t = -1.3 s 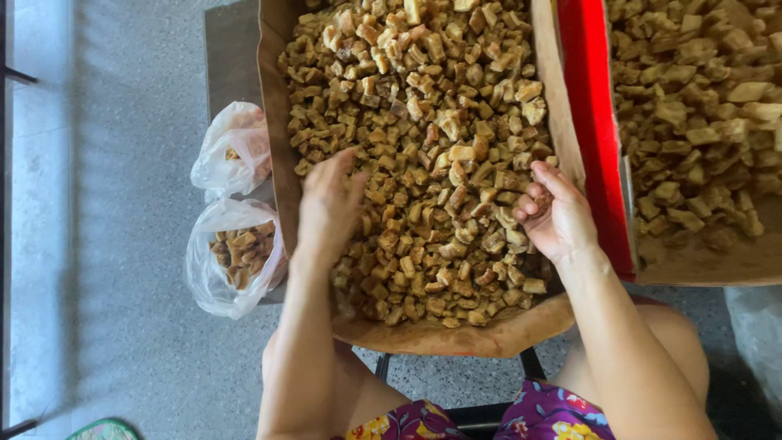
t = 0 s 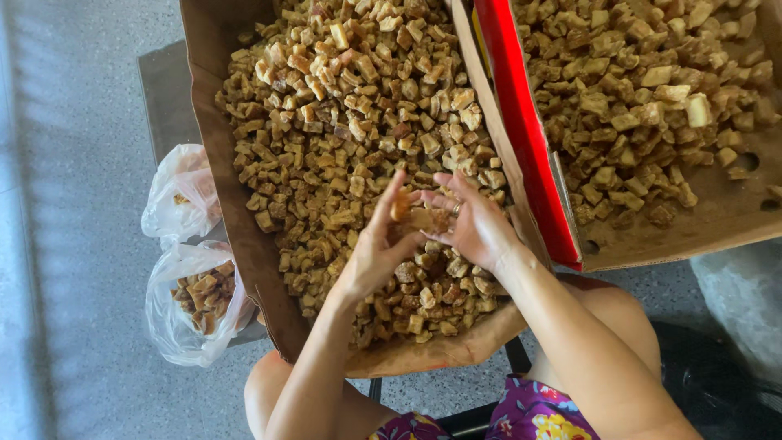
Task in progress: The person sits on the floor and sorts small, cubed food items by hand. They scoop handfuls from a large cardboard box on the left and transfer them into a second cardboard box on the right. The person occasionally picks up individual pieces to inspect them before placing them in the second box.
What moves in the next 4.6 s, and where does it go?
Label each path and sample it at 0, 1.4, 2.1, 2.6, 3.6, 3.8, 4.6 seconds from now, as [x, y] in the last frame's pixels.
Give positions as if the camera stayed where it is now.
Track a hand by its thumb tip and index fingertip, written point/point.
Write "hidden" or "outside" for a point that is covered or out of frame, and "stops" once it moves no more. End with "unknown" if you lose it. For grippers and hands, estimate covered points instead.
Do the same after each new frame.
handful of golden-brown food cubes: [424, 219] [427, 229] [427, 211] [432, 225] [476, 197] [457, 209] [432, 222]
left hand: [417, 237]/[399, 173] [376, 209]/[387, 191] [435, 244]/[437, 230] [411, 223]/[415, 219] [412, 265]/[423, 251] [392, 236]/[402, 220] [373, 209]/[382, 191]
right hand: [457, 177]/[438, 180] [453, 184]/[414, 201] [458, 185]/[418, 191] [447, 189]/[429, 205] [488, 164]/[469, 168] [483, 168]/[445, 176] [452, 182]/[423, 194]

